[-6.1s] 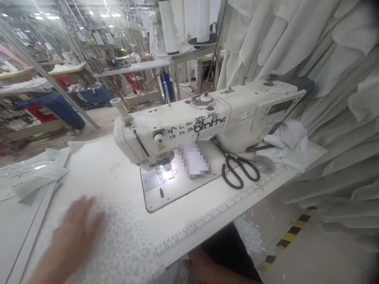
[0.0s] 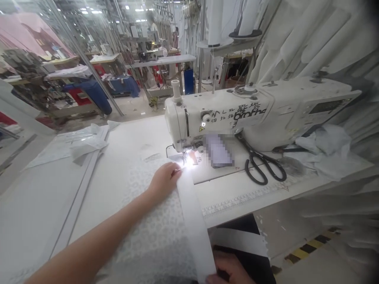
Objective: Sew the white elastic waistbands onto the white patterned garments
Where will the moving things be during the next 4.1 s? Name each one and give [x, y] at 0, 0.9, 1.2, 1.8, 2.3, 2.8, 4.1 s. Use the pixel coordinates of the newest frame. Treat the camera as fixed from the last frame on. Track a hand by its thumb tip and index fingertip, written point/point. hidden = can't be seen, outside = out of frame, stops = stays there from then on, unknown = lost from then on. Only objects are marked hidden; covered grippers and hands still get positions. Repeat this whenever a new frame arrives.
white leopard-patterned garment: [151, 225] [151, 225] [151, 225] [160, 216] [162, 212] [159, 220] [159, 224]
white elastic waistband: [194, 225] [194, 212] [194, 213] [193, 210] [194, 210] [195, 212] [195, 206]
left hand: [181, 169]/[180, 173] [182, 164]/[181, 166] [183, 165]/[183, 165] [185, 172]/[188, 166] [184, 171]/[187, 163] [186, 180]/[189, 170] [183, 185]/[185, 172]
right hand: [206, 276]/[203, 278] [205, 250]/[210, 266] [203, 253]/[212, 265] [201, 251]/[210, 260] [199, 246]/[213, 252] [204, 250]/[211, 261] [208, 253]/[215, 267]

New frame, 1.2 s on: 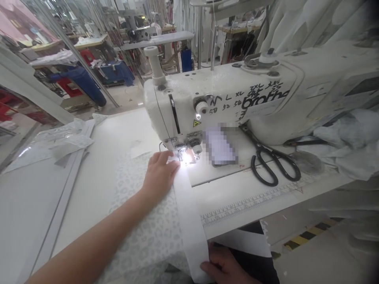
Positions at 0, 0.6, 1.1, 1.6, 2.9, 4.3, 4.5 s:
white leopard-patterned garment: [148, 229] [149, 230] [152, 225] [149, 235] [150, 240] [148, 253] [142, 222]
white elastic waistband: [191, 221] [190, 217] [190, 217] [192, 220] [191, 215] [195, 236] [197, 236]
left hand: [177, 166]/[178, 166] [179, 175]/[183, 166] [178, 173]/[182, 163] [181, 184]/[184, 172] [178, 191]/[180, 175] [181, 197]/[181, 178] [190, 216]/[192, 195]
right hand: [201, 265]/[212, 275] [200, 262]/[210, 271] [198, 257]/[213, 263] [202, 262]/[210, 273] [207, 273]/outside outside outside

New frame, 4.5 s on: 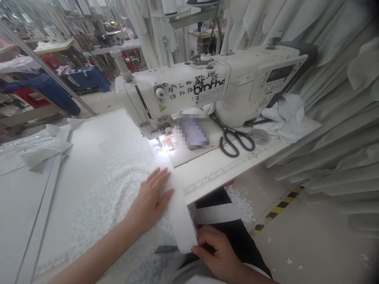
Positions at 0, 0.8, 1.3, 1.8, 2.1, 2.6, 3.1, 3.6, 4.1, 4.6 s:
white leopard-patterned garment: [127, 201] [126, 216] [120, 206] [119, 203] [117, 202] [121, 198] [115, 200] [120, 214] [121, 200] [118, 196]
white elastic waistband: [178, 205] [180, 205] [174, 194] [174, 203] [173, 202] [175, 200] [171, 200] [166, 193] [165, 188] [170, 183]
left hand: [170, 190]/[171, 174] [172, 193]/[171, 177] [162, 189]/[169, 174] [166, 182]/[168, 168] [164, 175]/[163, 180] [160, 175]/[168, 173] [164, 184]/[167, 171] [160, 173]/[163, 163] [156, 153]/[155, 149] [172, 229]/[185, 210]
right hand: [194, 249]/[199, 255] [200, 250]/[201, 258] [188, 234]/[194, 243] [186, 241]/[194, 248] [187, 240]/[195, 247] [189, 234]/[197, 243] [194, 236]/[180, 238] [182, 210]/[177, 219] [174, 179]/[169, 186] [202, 215]/[194, 215]

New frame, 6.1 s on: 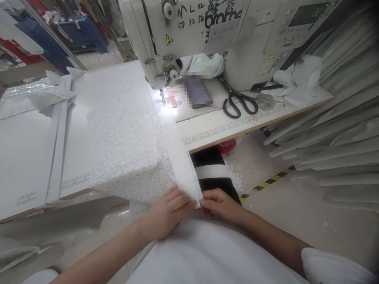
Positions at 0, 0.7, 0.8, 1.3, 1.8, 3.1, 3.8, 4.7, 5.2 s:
white leopard-patterned garment: [130, 162] [130, 160] [132, 158] [134, 162] [117, 149] [115, 108] [110, 95] [105, 90] [119, 132]
white elastic waistband: [182, 166] [180, 159] [179, 157] [175, 158] [171, 153] [158, 111] [146, 91] [143, 86] [115, 93]
left hand: [189, 208]/[198, 204] [188, 208]/[198, 206] [189, 209]/[200, 208] [133, 138]/[128, 124] [161, 142]/[163, 129] [153, 127]/[160, 117] [154, 115]/[161, 109] [149, 105]/[157, 104] [112, 134]/[102, 139]
right hand: [198, 203]/[201, 212] [207, 199]/[201, 197] [204, 201]/[196, 200] [200, 195]/[191, 202] [187, 188]/[186, 193] [169, 123]/[166, 128] [165, 109]/[163, 112] [165, 110]/[161, 107] [171, 106]/[164, 97]

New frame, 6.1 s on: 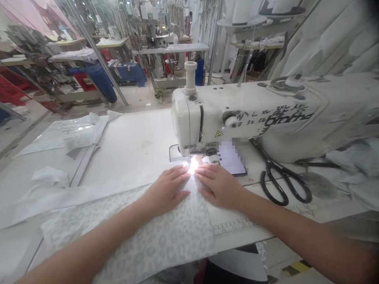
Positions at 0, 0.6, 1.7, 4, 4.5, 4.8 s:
white elastic waistband: [98, 189] [101, 182] [92, 185] hidden hidden hidden
left hand: [188, 192]/[193, 176] [184, 183]/[190, 167] [181, 161]/[182, 165] unknown
right hand: [199, 189]/[193, 177] [197, 185]/[192, 169] [222, 156]/[217, 151] unknown

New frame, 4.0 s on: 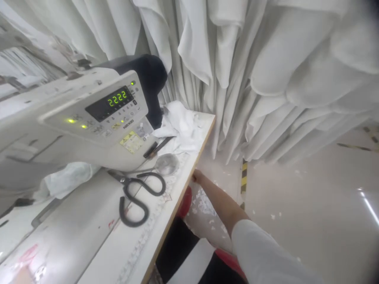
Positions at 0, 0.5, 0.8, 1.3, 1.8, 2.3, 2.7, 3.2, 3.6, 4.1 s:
black scissors: [133, 188] [133, 188] [133, 188] [131, 196] outside hidden outside outside outside outside

